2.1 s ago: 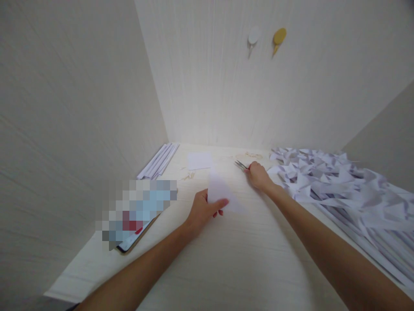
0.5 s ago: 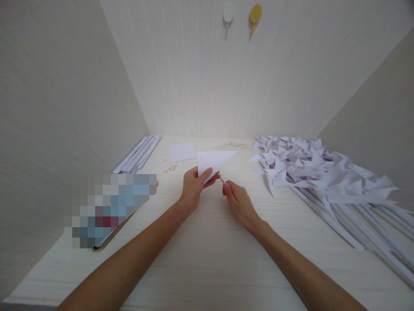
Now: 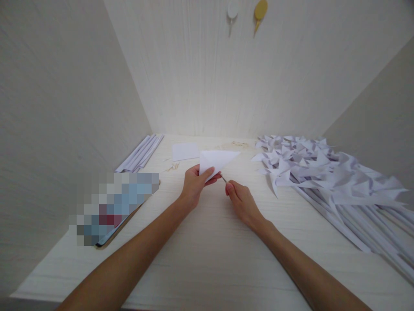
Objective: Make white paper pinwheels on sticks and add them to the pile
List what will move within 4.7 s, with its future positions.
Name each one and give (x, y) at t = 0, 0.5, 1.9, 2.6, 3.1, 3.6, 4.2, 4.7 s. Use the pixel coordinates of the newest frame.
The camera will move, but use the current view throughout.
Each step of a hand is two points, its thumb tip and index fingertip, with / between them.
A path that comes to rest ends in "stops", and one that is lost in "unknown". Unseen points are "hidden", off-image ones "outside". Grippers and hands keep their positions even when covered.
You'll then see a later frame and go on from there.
white paper square: (215, 161) (216, 161) (216, 165) (217, 163) (214, 164) (211, 165) (210, 164) (231, 182)
small metal thread snips: (228, 183) (228, 183) (227, 186) (228, 185) (228, 185) (227, 185) (230, 180) (258, 174)
left hand: (216, 167)/(215, 168) (216, 168)/(216, 168) (217, 173)/(216, 171) (217, 170)/(216, 170) (214, 171)/(216, 172) (213, 172)/(214, 172) (212, 171)/(213, 171) (235, 193)/(232, 187)
right hand: (227, 182)/(229, 196) (226, 182)/(229, 196) (226, 185)/(231, 201) (228, 183)/(231, 199) (227, 184)/(229, 199) (226, 185)/(228, 199) (231, 180)/(230, 195) (248, 170)/(253, 184)

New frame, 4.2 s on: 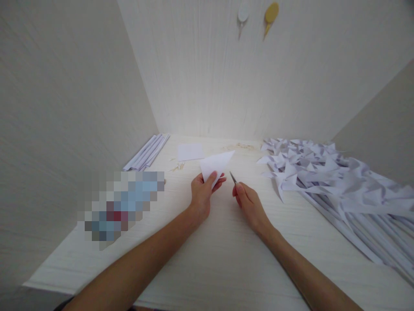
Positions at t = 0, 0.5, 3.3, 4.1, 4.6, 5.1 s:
white paper square: (215, 165) (236, 185) (234, 196) (234, 196) (234, 196) (230, 189)
small metal thread snips: (235, 182) (265, 177) (260, 175) stops
left hand: (217, 172)/(219, 172) (240, 195)/(238, 190) unknown
right hand: (236, 182)/(235, 197) (254, 173)/(259, 187) (245, 186)/(246, 181) (244, 185)/(246, 181) (245, 186)/(246, 182) (245, 181)/(249, 181)

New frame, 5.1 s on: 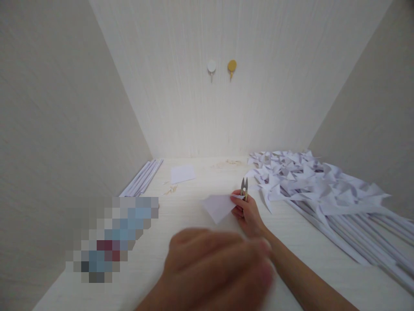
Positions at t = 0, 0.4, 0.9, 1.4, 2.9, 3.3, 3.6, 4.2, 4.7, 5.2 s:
white paper square: (219, 206) (224, 191) (219, 195) (221, 193) (221, 191) (209, 171) (212, 163) (217, 164) stops
small metal thread snips: (244, 190) (252, 187) (250, 190) (247, 189) (256, 188) (245, 191) (235, 194) (229, 196) stops
left hand: (216, 251)/(234, 240) (212, 184)/(206, 175) (210, 190)/(212, 188) (207, 188)/(213, 188) (219, 196)/(216, 199) (211, 181)/(210, 187) (216, 175)/(213, 179) (218, 175)/(215, 181) (221, 177)/(219, 181) (219, 177)/(219, 181)
right hand: (230, 197)/(235, 196) (236, 188)/(242, 194) (234, 188)/(237, 194) (232, 190)/(236, 195) (241, 185)/(242, 190) (248, 183)/(236, 190) (234, 189)/(228, 196) (229, 192)/(225, 204) stops

